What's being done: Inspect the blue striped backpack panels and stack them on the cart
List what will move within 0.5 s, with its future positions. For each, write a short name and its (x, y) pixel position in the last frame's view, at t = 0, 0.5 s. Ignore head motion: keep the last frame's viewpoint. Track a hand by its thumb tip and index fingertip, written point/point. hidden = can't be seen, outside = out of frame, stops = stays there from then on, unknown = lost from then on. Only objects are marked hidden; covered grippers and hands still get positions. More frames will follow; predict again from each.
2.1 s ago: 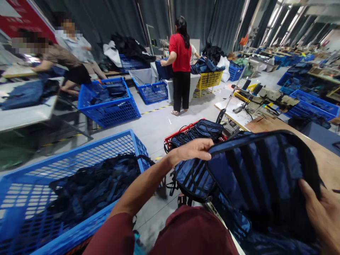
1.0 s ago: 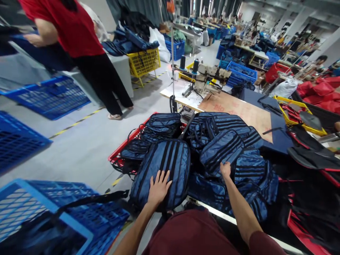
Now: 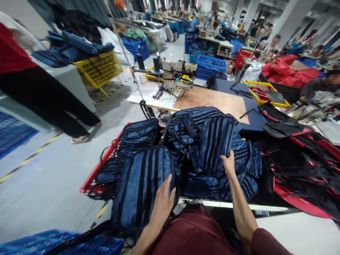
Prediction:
blue striped backpack panel: (216, 145) (210, 154)
left hand: (174, 188)/(171, 175) (184, 182)/(185, 168)
right hand: (222, 155)/(225, 151) (223, 173)/(224, 165)

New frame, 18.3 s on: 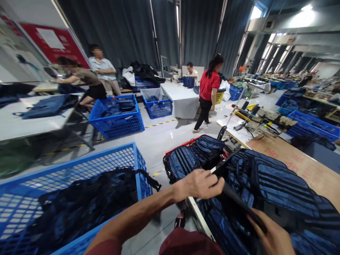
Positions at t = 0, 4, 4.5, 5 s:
blue striped backpack panel: (234, 212) (223, 193) stops
blue striped backpack panel: hidden (269, 250) (275, 215) (266, 222)
left hand: (214, 183)/(221, 182) (292, 217)/(284, 215) (268, 177)/(268, 182) (281, 227)/(269, 228)
right hand: (254, 221)/(249, 211) outside (279, 225)/(272, 225) (283, 197)/(281, 213)

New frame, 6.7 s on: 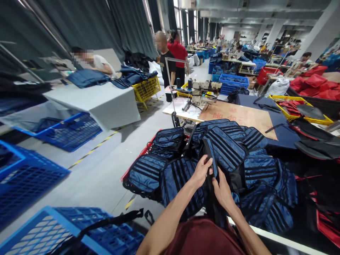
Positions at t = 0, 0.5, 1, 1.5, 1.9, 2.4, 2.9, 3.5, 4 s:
blue striped backpack panel: (212, 177) (240, 180) (229, 163) (222, 171) (239, 194) (230, 168) (235, 189) (225, 180) (221, 187)
left hand: (215, 157)/(213, 159) (176, 159)/(172, 158) (200, 156)/(201, 152) (244, 186)/(240, 172) (215, 182)/(213, 184) (197, 158)/(205, 158) (225, 179)/(229, 175) (177, 163)/(178, 162) (194, 176)/(205, 169)
right hand: (214, 177)/(215, 165) (259, 170)/(256, 173) (236, 179)/(233, 170) (245, 188)/(242, 170) (264, 202)/(266, 197) (262, 163)/(257, 161) (249, 180)/(237, 169) (272, 163)/(268, 157) (244, 183)/(240, 175)

